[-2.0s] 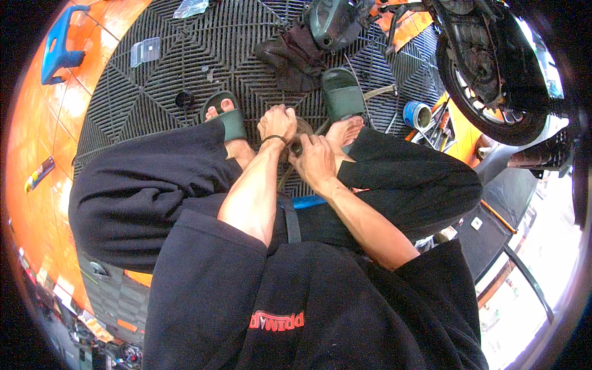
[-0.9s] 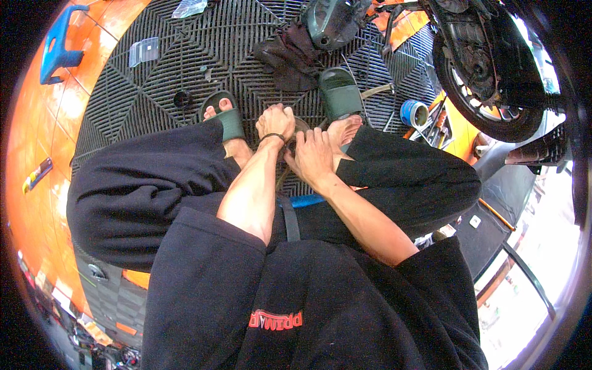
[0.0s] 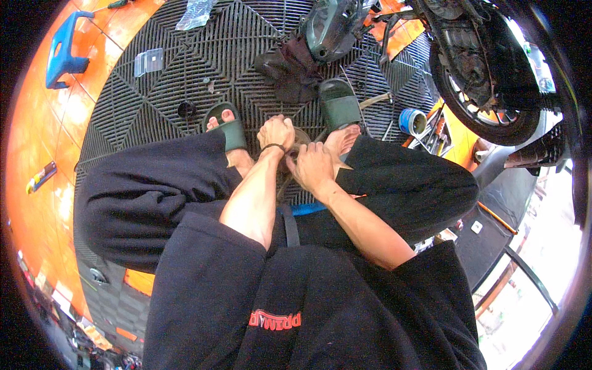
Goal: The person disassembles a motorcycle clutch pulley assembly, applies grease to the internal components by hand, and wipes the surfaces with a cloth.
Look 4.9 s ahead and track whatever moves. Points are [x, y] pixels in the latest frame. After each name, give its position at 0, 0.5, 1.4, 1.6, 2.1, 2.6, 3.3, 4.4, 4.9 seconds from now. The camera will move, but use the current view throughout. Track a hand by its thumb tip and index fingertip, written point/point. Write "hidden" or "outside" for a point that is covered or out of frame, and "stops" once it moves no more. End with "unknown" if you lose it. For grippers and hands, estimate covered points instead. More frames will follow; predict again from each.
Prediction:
round metal clutch pulley assembly: [296, 146] [296, 147] [294, 147] [295, 149] [294, 150] [293, 150] [294, 148] [276, 134] hidden
left hand: [285, 118]/[281, 120] [285, 119]/[281, 121] [284, 119]/[280, 120] [285, 120]/[281, 123] [285, 124]/[281, 128] [284, 124]/[280, 127] [285, 120]/[281, 124] [273, 112]/[267, 116] [253, 105]/[245, 109]
right hand: [288, 161]/[303, 150] [290, 166]/[301, 152] [287, 166]/[299, 153] [285, 165]/[299, 155] [290, 169]/[298, 157] [288, 167]/[300, 158] [290, 167]/[300, 155] [274, 153]/[280, 151] [406, 232]/[402, 228]

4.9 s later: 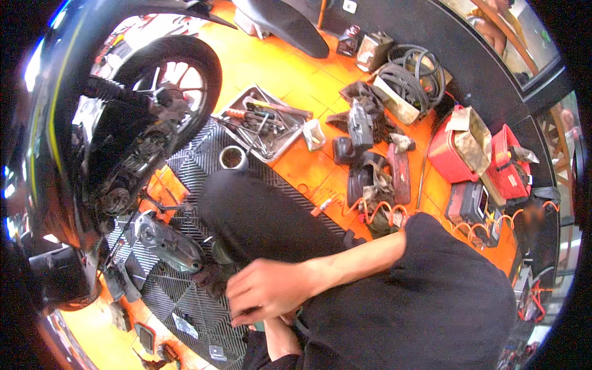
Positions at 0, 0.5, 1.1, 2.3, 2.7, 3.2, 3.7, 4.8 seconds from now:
yellow and black cordless impact wrench: [158, 358] [158, 358] [158, 358] [158, 358] [158, 358] [158, 358] [158, 358] [198, 296]
large dark socket: hidden hidden hidden [240, 305] [269, 287] [271, 286] [269, 290] [269, 290]
left hand: [251, 286]/[256, 289] [253, 298]/[258, 302] [256, 296]/[262, 298] [242, 279]/[248, 277] [237, 278]/[242, 274] [214, 305]/[215, 300] [151, 359]/[138, 364] [168, 297]/[178, 296]
right hand: [241, 321]/[251, 306] [272, 153]/[277, 145] [269, 126]/[277, 129] [249, 290]/[233, 297] [278, 272]/[267, 281] [285, 277]/[262, 275] [258, 270]/[251, 261] [212, 294]/[187, 297]

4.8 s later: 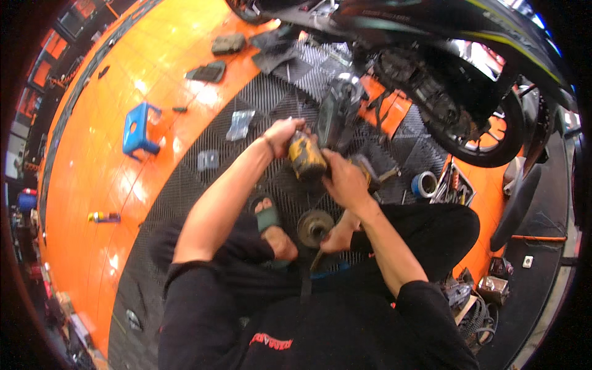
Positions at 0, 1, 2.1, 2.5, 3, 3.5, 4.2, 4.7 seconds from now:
yellow and black cordless impact wrench: [331, 165] [346, 228] [336, 217] [335, 218] [337, 219] [338, 219] [342, 226] [367, 190]
left hand: [299, 116]/[304, 130] [322, 198]/[312, 202] [308, 206]/[310, 214] [307, 206]/[308, 213] [307, 205]/[308, 213] [304, 206]/[304, 214] [311, 201]/[306, 209] [316, 206]/[309, 195]
right hand: [325, 177]/[325, 150] [351, 234]/[341, 223] [348, 233]/[344, 228] [348, 234]/[344, 230] [346, 233]/[344, 230] [344, 233]/[343, 230] [348, 232]/[342, 218] [371, 200]/[363, 176]

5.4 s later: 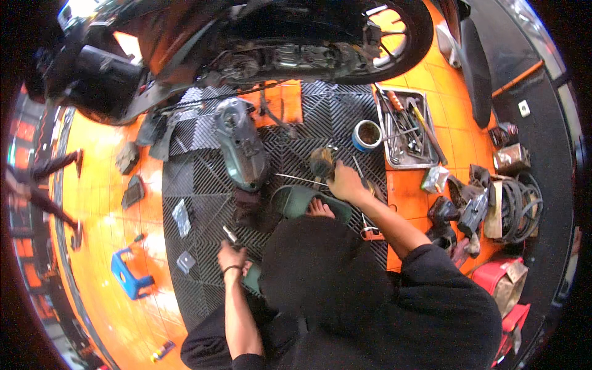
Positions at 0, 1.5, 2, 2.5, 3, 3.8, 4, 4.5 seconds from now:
round metal clutch pulley assembly: hidden [302, 249] [296, 253] [255, 222] [260, 210] [265, 212] [267, 214] [264, 219]
large dark socket: [238, 247] [215, 252] stops
left hand: [242, 249]/[227, 246] [319, 255]/[315, 237] [309, 259]/[297, 241] [236, 233]/[248, 222] [250, 225]/[254, 211] [261, 224]/[254, 206] [263, 226]/[256, 205] [262, 232]/[249, 210]
right hand: [328, 180]/[339, 166] [380, 137]/[383, 131] [391, 150]/[386, 127] [340, 152]/[330, 135] [286, 201]/[273, 196] [284, 213]/[277, 215] [296, 210]/[281, 212] [293, 231]/[277, 224]

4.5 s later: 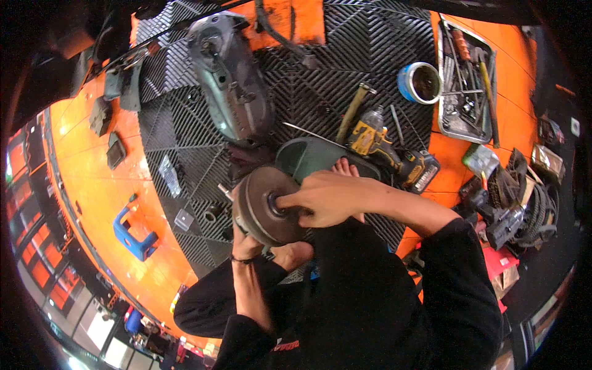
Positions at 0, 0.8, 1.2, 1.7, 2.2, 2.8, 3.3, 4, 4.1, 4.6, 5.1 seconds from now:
round metal clutch pulley assembly: [268, 206] [256, 192] [268, 195] [270, 197] [267, 189] [271, 194] [273, 191] [264, 189] [265, 189] [268, 190] [269, 198]
left hand: [266, 232]/[247, 182] [249, 211]/[241, 186] [263, 212]/[249, 183] [264, 213]/[252, 182] [264, 213]/[249, 178] [267, 216]/[251, 176] [260, 212]/[268, 186] [266, 207]/[252, 179] [263, 208]/[252, 179] [266, 212]/[255, 179] [269, 220]/[252, 175]
right hand: [307, 221]/[286, 205] [428, 107]/[430, 88] [425, 103]/[426, 95] [416, 99]/[419, 75] [300, 182]/[284, 172] [293, 191]/[283, 189] [308, 176]/[286, 166] [292, 195]/[278, 176] [297, 186]/[283, 173] [292, 187]/[279, 183] [310, 188]/[296, 180]

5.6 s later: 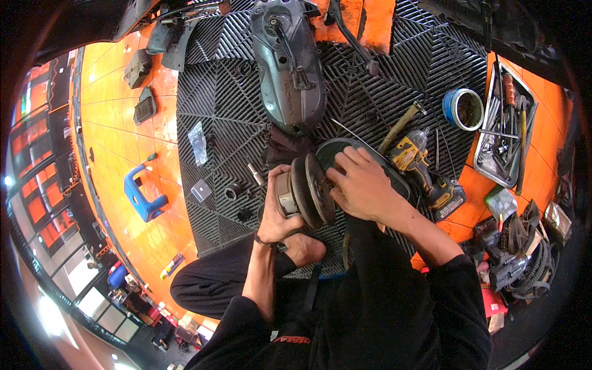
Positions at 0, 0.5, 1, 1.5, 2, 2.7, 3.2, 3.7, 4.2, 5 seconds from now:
round metal clutch pulley assembly: [304, 191] [293, 179] [306, 190] [312, 193] [310, 193] [305, 187] [309, 188] [305, 184] [300, 183] [304, 191]
left hand: [310, 214]/[288, 165] [293, 195]/[280, 167] [309, 206]/[291, 177] [316, 210]/[297, 178] [309, 209]/[297, 177] [282, 197]/[302, 180] [297, 205]/[304, 180] [311, 202]/[284, 169] [299, 202]/[281, 171] [307, 214]/[282, 170]
right hand: [334, 191]/[334, 176] [446, 133]/[457, 118] [454, 120]/[460, 121] [461, 122]/[467, 110] [463, 117]/[473, 109] [327, 194]/[314, 175] [344, 189]/[325, 177] [343, 187]/[321, 177] [332, 194]/[311, 177] [331, 193]/[319, 185]

